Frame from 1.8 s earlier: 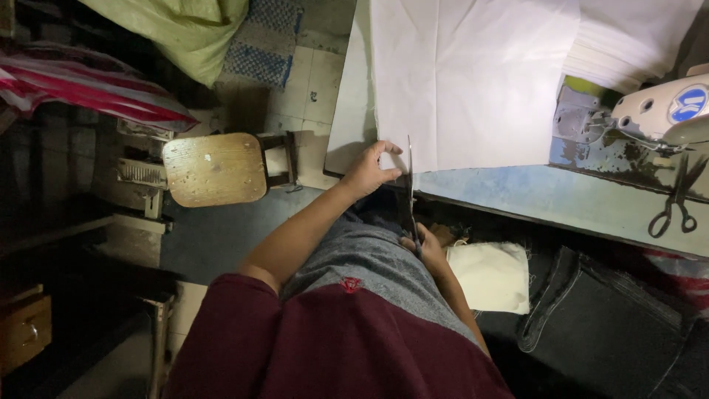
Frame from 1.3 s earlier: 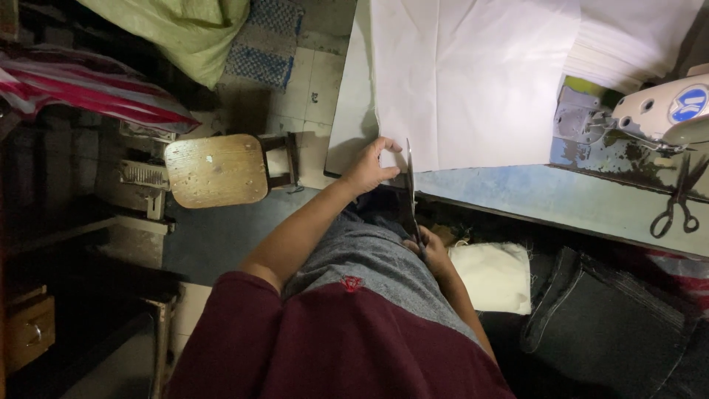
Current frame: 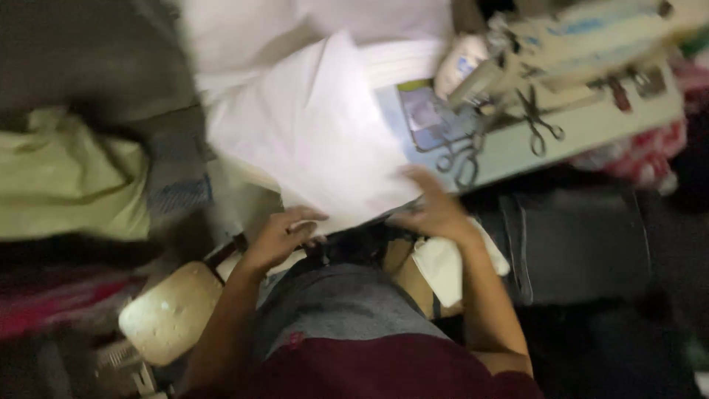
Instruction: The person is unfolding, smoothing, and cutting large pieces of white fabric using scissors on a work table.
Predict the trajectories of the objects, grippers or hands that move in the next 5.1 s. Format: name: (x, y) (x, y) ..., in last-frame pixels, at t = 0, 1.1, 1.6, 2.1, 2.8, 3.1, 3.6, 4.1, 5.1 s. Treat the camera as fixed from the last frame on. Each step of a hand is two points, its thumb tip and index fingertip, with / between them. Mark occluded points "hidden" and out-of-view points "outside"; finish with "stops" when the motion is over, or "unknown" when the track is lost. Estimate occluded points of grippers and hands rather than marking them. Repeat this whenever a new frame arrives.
squarish white fabric piece: (318, 139) (585, 233) stops
long folded white fabric: hidden hidden (315, 11) (320, 3) outside (328, 2) outside outside outside
left hand: (316, 225)/(327, 215) (388, 168)/(399, 151) (326, 73)/(328, 52) (323, 38)/(319, 38) (357, 53)/(354, 36) (360, 45)/(360, 42) (352, 31)/(351, 41) (353, 43)/(361, 33) (336, 48)/(337, 46)
right hand: (393, 221)/(403, 178) (519, 255)/(524, 249) (389, 173)/(397, 157) (389, 168)/(397, 152) (391, 166)/(398, 150) (392, 167)/(398, 151) (392, 166)/(399, 151) (394, 166)/(400, 151) (406, 168)/(413, 152)

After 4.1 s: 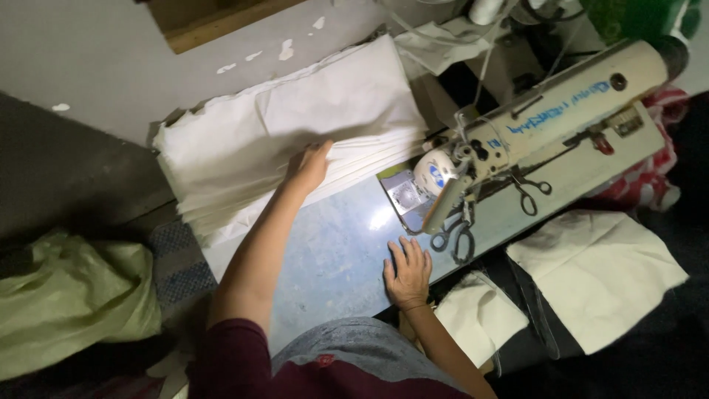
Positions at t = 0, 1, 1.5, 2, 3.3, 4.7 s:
long folded white fabric: (305, 116) (326, 108) (325, 113) (334, 150) (307, 268) (307, 266)
left hand: (326, 156)/(332, 143) (311, 154)/(312, 150) (277, 146)/(293, 135) (295, 216)/(309, 192) (272, 284)/(278, 276) (313, 204)/(310, 199)
right hand: (387, 261)/(390, 244) (399, 262)/(403, 244) (403, 268)/(406, 249) (401, 265)/(403, 245) (390, 264)/(398, 259) (386, 262)/(373, 244)

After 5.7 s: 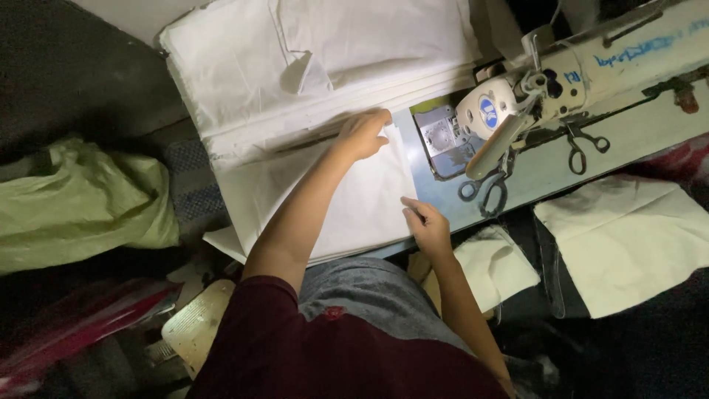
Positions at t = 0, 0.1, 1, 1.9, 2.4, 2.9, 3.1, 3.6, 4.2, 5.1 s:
large tailor's shears: (494, 180) (494, 180) (494, 180) (498, 178) (506, 204) (486, 272) (481, 295) (367, 347) (327, 354) (451, 298)
long folded white fabric: (338, 199) (337, 201) (319, 204) (328, 216) (340, 225) (340, 225) (340, 225) (329, 225) (329, 212) (301, 239)
left hand: (385, 140)/(389, 123) (385, 140)/(388, 123) (357, 226)/(356, 197) (331, 250)/(330, 223) (346, 253)/(345, 225) (343, 242)/(342, 224) (263, 254)/(247, 237) (276, 283)/(246, 268) (316, 258)/(301, 250) (250, 282)/(234, 285)
right hand: (405, 210)/(403, 199) (403, 211)/(403, 201) (381, 190)/(383, 169) (478, 200)/(490, 195) (490, 232)/(501, 226) (494, 276)/(486, 274) (475, 290)/(475, 296) (400, 344)/(400, 333) (374, 342)/(378, 311) (486, 236)/(498, 228)

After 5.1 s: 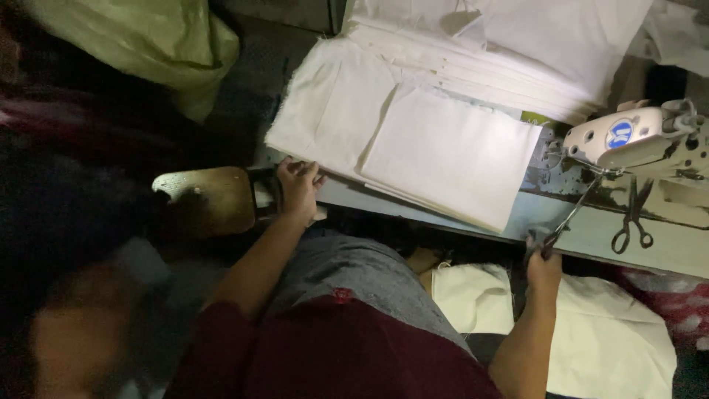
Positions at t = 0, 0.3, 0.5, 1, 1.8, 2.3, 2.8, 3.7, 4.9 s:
large tailor's shears: (559, 229) (564, 206) stops
long folded white fabric: (410, 139) (411, 138) (409, 139) (414, 141) (421, 143) (425, 145) (441, 139) (421, 163) (483, 0)
left hand: (314, 161)/(291, 158) (310, 161)/(292, 161) (311, 158)/(305, 156) (348, 154)/(339, 152) (372, 159)/(363, 156) (354, 178)/(357, 163) (325, 147)/(339, 149) (298, 151)/(303, 146) (287, 48)/(278, 62)
right hand: (532, 245)/(539, 247) (521, 211)/(527, 208) (499, 204)/(512, 202) (512, 202)/(518, 205) (519, 182)/(519, 186) (511, 201)/(515, 200) (540, 160)/(541, 147) (504, 222)/(505, 202) (575, 81)/(582, 59)

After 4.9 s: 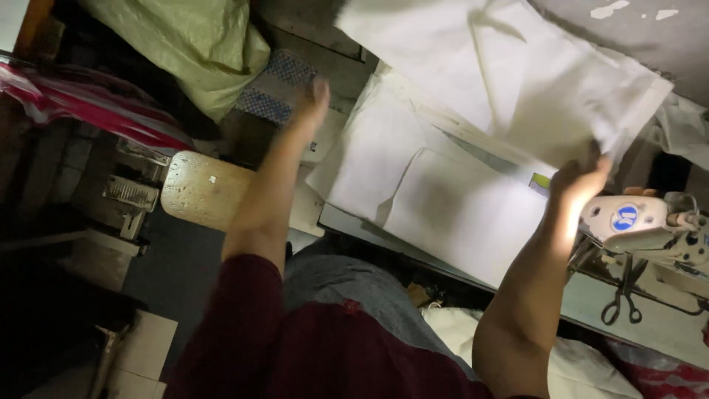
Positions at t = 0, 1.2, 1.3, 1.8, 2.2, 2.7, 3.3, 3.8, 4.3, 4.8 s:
long folded white fabric: (515, 72) (520, 100) (520, 100) (520, 100) (520, 100) (520, 100) (515, 68) (503, 114) (472, 133) (421, 206)
long folded white fabric: (432, 188) (428, 199) (429, 197) (431, 202) (435, 207) (425, 199) stops
left hand: (326, 81)/(312, 89) (395, 194)/(391, 188) (396, 187)/(392, 183) (392, 215)/(403, 201) (337, 155)/(329, 144) (350, 142)/(356, 126) (522, 172)/(488, 161) (447, 85)/(449, 90) (389, 82)/(386, 82) (302, 161)/(292, 169)
right hand: (589, 158)/(597, 140) (522, 242)/(525, 248) (523, 241)/(525, 246) (528, 254)/(529, 249) (535, 261)/(531, 250) (524, 213)/(528, 200) (564, 155)/(568, 157) (569, 209)/(610, 190) (569, 249)/(609, 221) (518, 293)/(538, 271)

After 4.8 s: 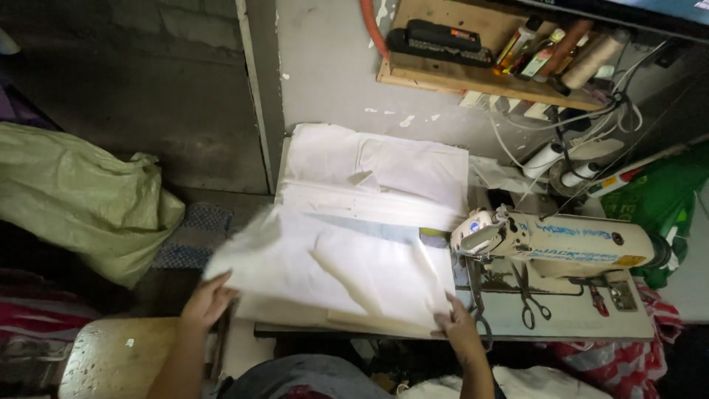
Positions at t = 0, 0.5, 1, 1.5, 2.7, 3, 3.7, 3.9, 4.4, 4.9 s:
long folded white fabric: (338, 272) (342, 275) (349, 268) (355, 276) (344, 271) stops
left hand: (229, 274)/(221, 282) (228, 255)/(229, 239) (251, 257)/(255, 231) (261, 275)/(266, 249) (299, 270)/(301, 268) (351, 290)/(356, 289) (342, 278)/(346, 257) (328, 266)/(321, 242) (326, 259)/(318, 250) (344, 263)/(340, 266)
right hand: (437, 314)/(445, 292) (444, 299)/(449, 288) (448, 303)/(441, 286) (452, 306)/(449, 294) (433, 306)/(439, 291) (435, 305)/(439, 292) (438, 304)/(442, 291) (438, 304)/(452, 291) (438, 292)/(444, 292) (439, 295)/(442, 295)

